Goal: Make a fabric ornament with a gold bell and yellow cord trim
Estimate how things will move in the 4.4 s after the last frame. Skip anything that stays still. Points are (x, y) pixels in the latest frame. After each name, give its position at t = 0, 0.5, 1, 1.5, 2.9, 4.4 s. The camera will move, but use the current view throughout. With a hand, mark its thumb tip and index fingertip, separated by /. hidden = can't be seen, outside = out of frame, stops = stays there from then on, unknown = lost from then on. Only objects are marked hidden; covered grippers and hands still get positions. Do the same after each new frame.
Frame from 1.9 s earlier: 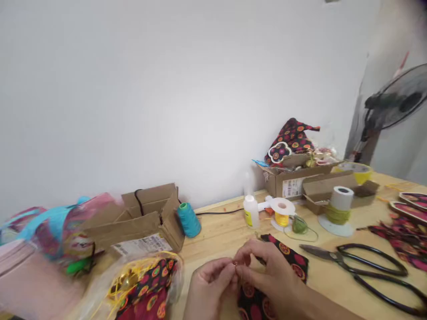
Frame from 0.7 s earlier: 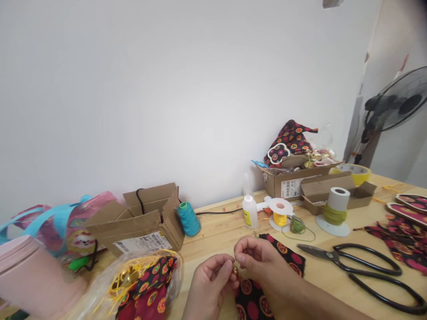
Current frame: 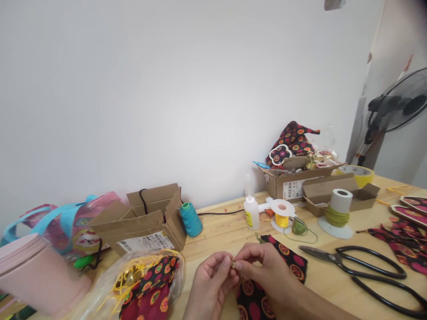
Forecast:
small gold bell: (234, 267) (236, 269) (235, 272) (236, 278) (229, 290) (217, 291)
thin red cord: (235, 257) (235, 254) (234, 251) (235, 265) (231, 284) (217, 277)
left hand: (233, 258)/(231, 257) (232, 257)/(231, 257) (226, 256)/(223, 253) (222, 272)/(222, 273) (225, 294)/(222, 292) (214, 288)/(218, 285)
right hand: (233, 263)/(233, 267) (238, 259)/(239, 267) (247, 234)/(246, 243) (245, 240)/(247, 250) (238, 260)/(238, 256) (205, 264)/(210, 253)

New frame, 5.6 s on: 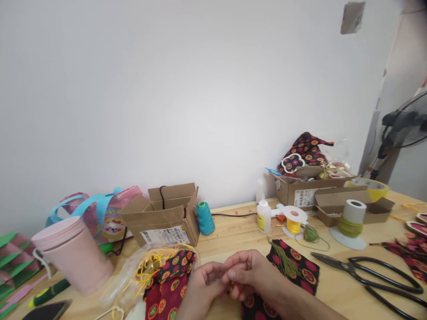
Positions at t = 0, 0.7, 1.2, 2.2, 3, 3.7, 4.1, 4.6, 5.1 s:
small gold bell: (231, 288) (234, 287) (232, 286) (226, 289) (224, 286) (222, 284) (222, 283) (220, 286) (220, 286)
thin red cord: hidden (233, 271) (227, 274) (229, 274) (216, 279) (220, 271) (218, 270) (214, 270) (214, 269)
rounded black patterned fabric ornament: (259, 307) (259, 307) (259, 307) (254, 308) (247, 312) stops
left hand: (232, 277)/(232, 271) (235, 281)/(234, 276) (227, 275)/(233, 271) (227, 271)/(226, 268) (226, 285)/(227, 273) (219, 271)/(223, 262) (218, 271)/(222, 264) (216, 272)/(221, 269) (215, 271)/(219, 268)
right hand: (227, 274)/(224, 268) (231, 258)/(231, 253) (226, 269)/(226, 264) (229, 262)/(229, 257) (220, 285)/(218, 281) (217, 258)/(219, 257) (213, 267)/(217, 268) (218, 270)/(214, 274) (220, 271)/(214, 275)

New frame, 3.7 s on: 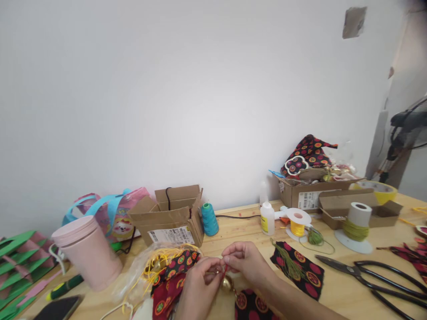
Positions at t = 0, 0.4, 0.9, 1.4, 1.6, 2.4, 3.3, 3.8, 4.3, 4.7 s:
right hand: (221, 258)/(224, 257) (218, 267)/(221, 268) (223, 270)/(219, 273) (224, 271)/(218, 275) (221, 275)/(218, 272) (229, 271)/(220, 261) (225, 267)/(223, 265) (228, 270)/(221, 269) (227, 274)/(220, 279) (223, 274)/(222, 281)

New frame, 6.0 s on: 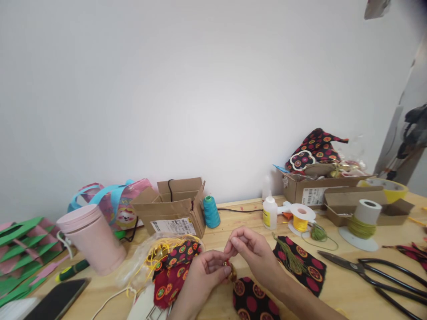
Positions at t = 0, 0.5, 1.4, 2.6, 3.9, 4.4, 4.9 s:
thin red cord: (231, 253) (232, 258) (233, 263) (232, 258) (233, 257) (230, 261) (231, 263)
left hand: (234, 269)/(230, 261) (233, 266)/(229, 263) (226, 262)/(221, 263) (227, 265)/(228, 263) (230, 271)/(228, 262) (224, 260)/(222, 265) (224, 259)/(222, 260)
right hand: (232, 237)/(231, 245) (233, 235)/(234, 242) (233, 245)/(236, 252) (235, 237)/(235, 244) (236, 240)/(232, 232) (235, 238)/(235, 242) (231, 247)/(229, 247)

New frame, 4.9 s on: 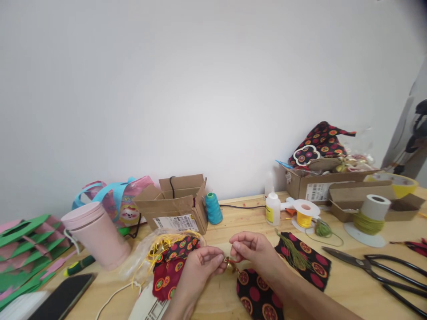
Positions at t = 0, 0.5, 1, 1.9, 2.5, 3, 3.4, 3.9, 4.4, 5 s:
thin red cord: (234, 260) (234, 261) (229, 257) (229, 260) (230, 259) (229, 262) (228, 260) (228, 259) (226, 254) (221, 253)
left hand: (226, 255)/(225, 256) (228, 259)/(227, 258) (228, 259)/(226, 257) (229, 259)/(227, 258) (230, 261)/(229, 259) (229, 259)/(229, 257) (231, 262)/(228, 256) (228, 261)/(225, 252) (219, 253)/(215, 240) (209, 249)/(206, 234)
right hand: (233, 243)/(231, 243) (234, 244)/(232, 242) (229, 259)/(230, 252) (232, 264)/(235, 250) (231, 266)/(233, 254) (232, 268)/(231, 255) (231, 263)/(229, 263) (232, 260)/(230, 261) (235, 256)/(232, 259) (234, 262)/(230, 263)

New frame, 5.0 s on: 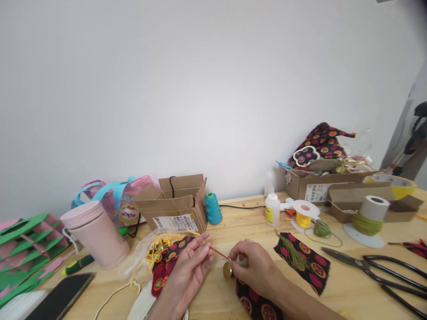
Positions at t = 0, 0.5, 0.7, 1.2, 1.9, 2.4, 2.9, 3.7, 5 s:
small gold bell: (228, 269) (227, 275) (230, 272) (237, 258) (246, 261) (244, 266) (243, 261) (244, 270) (237, 265)
thin red cord: (220, 253) (224, 258) (226, 254) (238, 232) (237, 231) (238, 231) (238, 231) (240, 239) (231, 250)
rounded black patterned fabric ornament: (257, 301) (257, 301) (257, 301) (258, 289) (257, 290) (258, 293) (259, 293) (258, 295) (256, 295)
left hand: (208, 249)/(205, 233) (222, 254)/(218, 239) (224, 248)/(221, 235) (236, 258)/(233, 236) (238, 257)/(241, 252) (240, 254)/(242, 249) (237, 251)/(237, 244) (241, 259)/(233, 255) (230, 251)/(222, 247)
right hand: (234, 262)/(229, 263) (226, 269)/(221, 266) (226, 258)/(223, 263) (235, 240)/(235, 241) (235, 236)/(235, 244) (236, 237)/(235, 243) (236, 238)/(236, 242) (238, 234)/(238, 239) (237, 245)/(232, 249)

